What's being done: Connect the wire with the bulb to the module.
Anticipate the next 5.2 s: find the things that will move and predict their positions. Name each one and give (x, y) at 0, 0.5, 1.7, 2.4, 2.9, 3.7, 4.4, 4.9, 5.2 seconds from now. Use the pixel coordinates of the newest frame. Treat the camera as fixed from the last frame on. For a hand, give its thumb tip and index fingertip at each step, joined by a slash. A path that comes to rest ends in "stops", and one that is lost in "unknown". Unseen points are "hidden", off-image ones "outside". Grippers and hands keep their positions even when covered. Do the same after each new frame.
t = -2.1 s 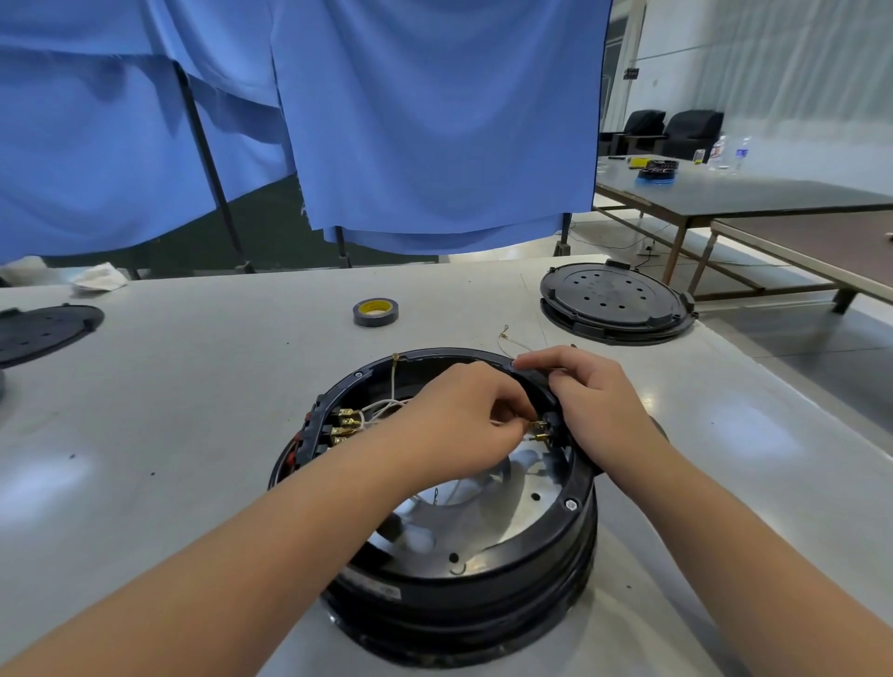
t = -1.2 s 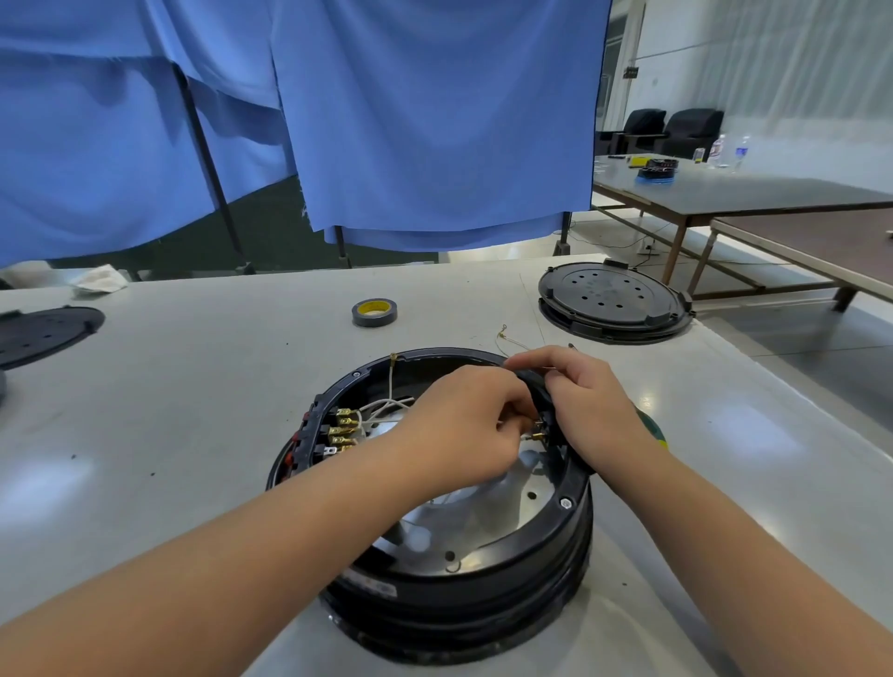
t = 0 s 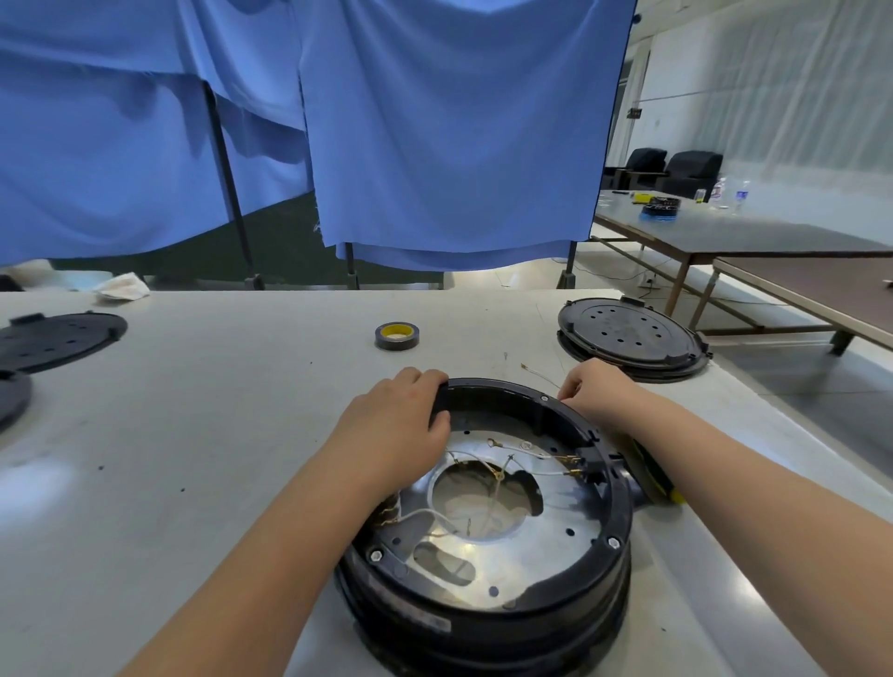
long white wire with brass terminal: (508, 367) (508, 367) (457, 329) (515, 380) (510, 384) (466, 405) (401, 451) (395, 478) (396, 479)
left hand: (449, 400)/(450, 364) (451, 398)/(451, 362) (437, 424)/(448, 430) (430, 435)/(429, 416) (427, 427)/(432, 428) (407, 433)/(412, 438) (366, 408)/(386, 402) (369, 420)/(398, 430) (369, 422)/(393, 434)
right hand: (562, 403)/(559, 408) (589, 403)/(580, 411) (440, 411)/(430, 411) (448, 417)/(433, 405) (442, 421)/(432, 421) (437, 410)/(441, 387) (391, 450)/(389, 459) (383, 478)/(384, 490) (384, 479)/(389, 493)

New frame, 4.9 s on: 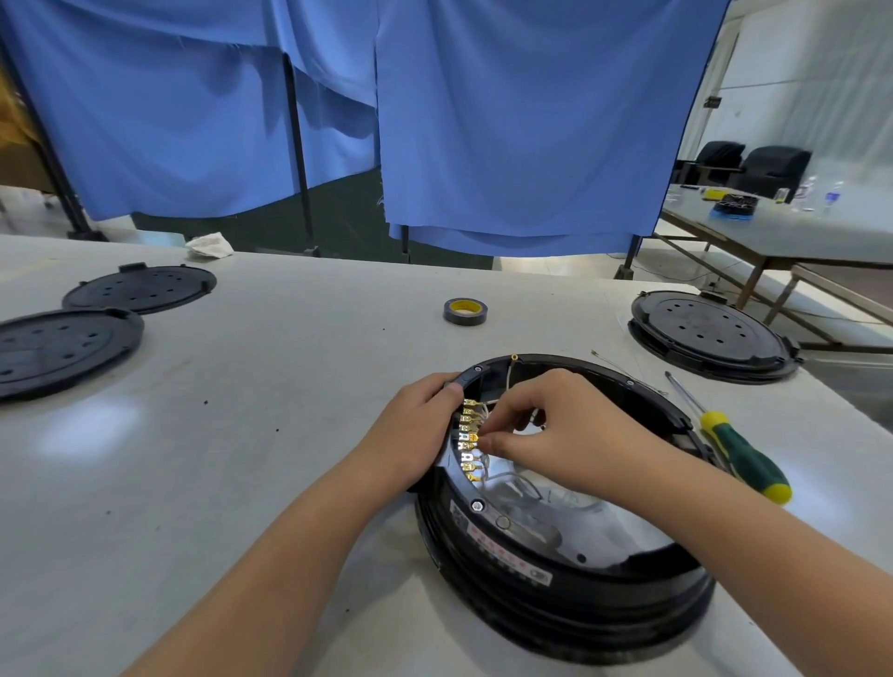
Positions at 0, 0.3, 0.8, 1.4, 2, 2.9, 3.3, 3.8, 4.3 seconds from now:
long white wire with brass terminal: (483, 440) (483, 441) (484, 440) (476, 438) (470, 439) (514, 440) (514, 440) (514, 440) hidden
short white wire with brass terminal: hidden hidden hidden hidden hidden hidden hidden (613, 343) (533, 412)
left hand: (454, 384)/(482, 397) (454, 386)/(476, 400) (454, 386)/(472, 401) (454, 384)/(480, 391) (455, 382)/(482, 382) (459, 402)/(475, 369) (457, 403)/(471, 369) (464, 389)/(474, 359) (522, 417)/(528, 412)
right hand: (473, 437)/(476, 448) (474, 439)/(480, 451) (477, 439)/(484, 450) (468, 436)/(470, 444) (464, 436)/(466, 442) (623, 413)/(612, 404) (641, 420)/(640, 427) (619, 348)/(617, 347) (544, 411)/(535, 414)

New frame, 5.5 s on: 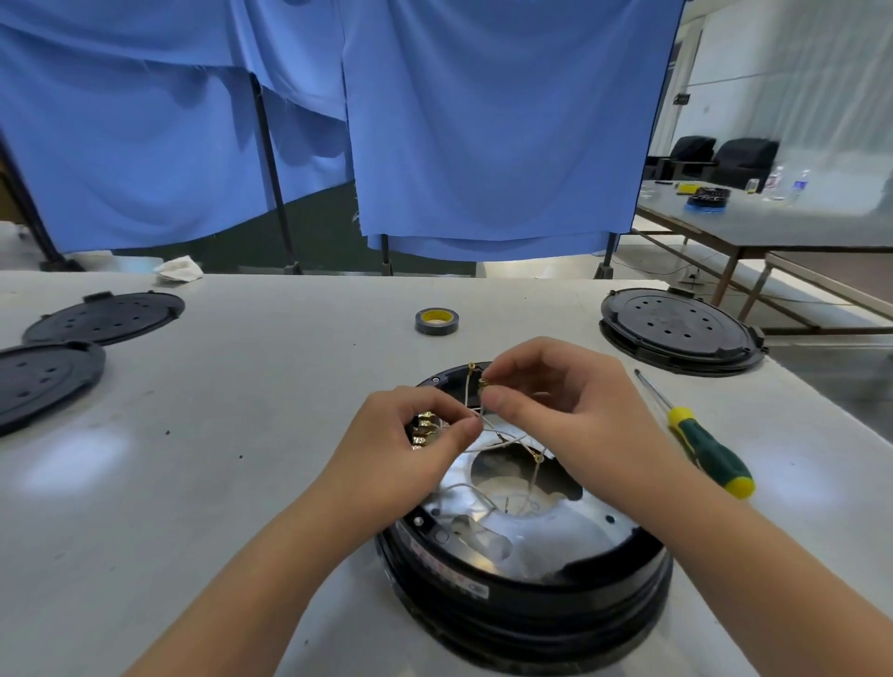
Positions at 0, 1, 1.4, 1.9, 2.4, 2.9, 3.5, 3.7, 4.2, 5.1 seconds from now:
short white wire with brass terminal: (481, 405) (427, 468) (427, 470) (427, 470) (425, 470) (415, 473) (415, 468) (452, 469) stops
white wire with brass connector ends: (589, 372) (589, 372) (589, 372) (589, 372) (589, 372) (589, 372) (589, 372) (589, 372) (589, 372) (572, 341)
left hand: (478, 418)/(481, 424) (404, 398)/(423, 376) (402, 398)/(423, 374) (403, 396)/(424, 373) (402, 397)/(423, 374) (400, 400)/(425, 373) (423, 410)/(427, 377) (420, 412)/(422, 373) (404, 412)/(411, 376) (409, 405)/(417, 367)
right hand: (481, 394)/(481, 381) (427, 469)/(426, 466) (430, 468)/(419, 470) (428, 467)/(418, 469) (424, 468)/(417, 471) (418, 469)/(407, 469) (415, 468)/(409, 460) (496, 391)/(487, 385) (618, 376)/(612, 377) (584, 367)/(582, 366)

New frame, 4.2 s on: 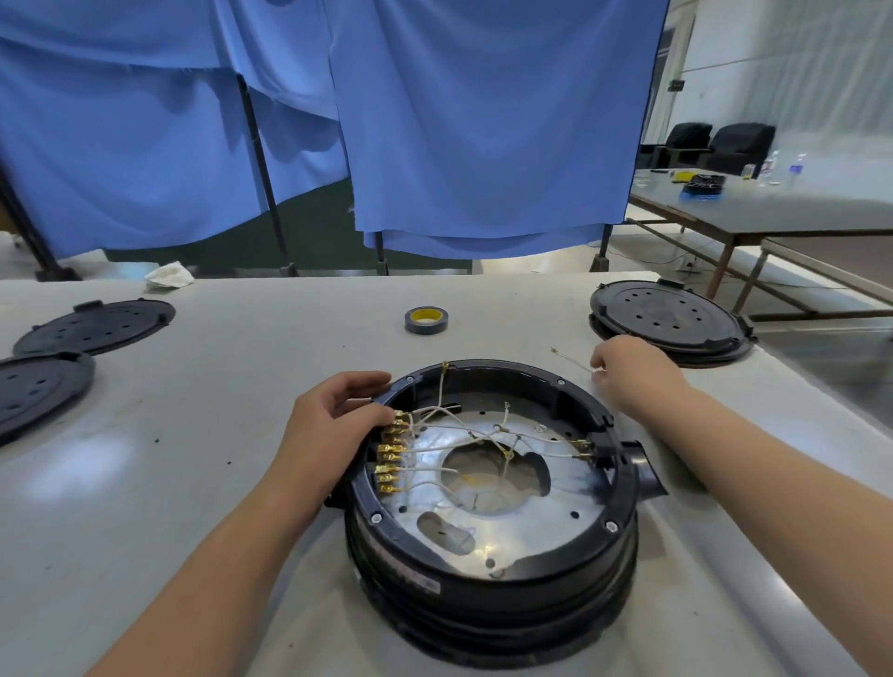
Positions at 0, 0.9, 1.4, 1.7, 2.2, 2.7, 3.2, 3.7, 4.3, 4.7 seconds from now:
white wire with brass connector ends: (575, 362) (550, 339) (482, 432) (484, 416) (486, 412) (451, 406) (493, 407) (513, 471) (515, 483) (514, 486)
left hand: (388, 414)/(394, 378) (392, 407)/(398, 370) (478, 441)/(481, 415) (459, 417)/(457, 385) (439, 396)/(447, 384) (416, 367)/(426, 361) (505, 350)/(532, 347) (571, 423)/(597, 429) (562, 438)/(594, 446) (564, 441)/(594, 449)
right hand: (606, 370)/(599, 371) (565, 364)/(561, 364) (505, 427)/(498, 418) (516, 419)/(509, 411) (522, 413)/(514, 407) (500, 437)/(495, 427) (566, 378)/(547, 368) (607, 382)/(570, 362) (597, 405)/(565, 366) (594, 408)/(560, 372)

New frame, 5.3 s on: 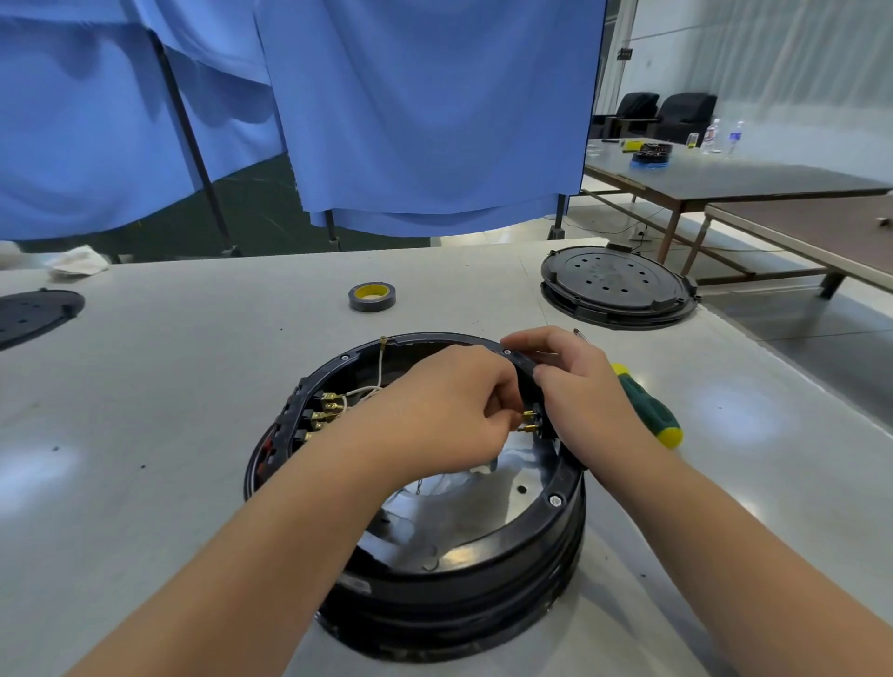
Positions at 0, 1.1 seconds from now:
white wire with brass connector ends: (495, 440) (451, 453)
left hand: (513, 411)/(517, 422) (521, 391)/(520, 389)

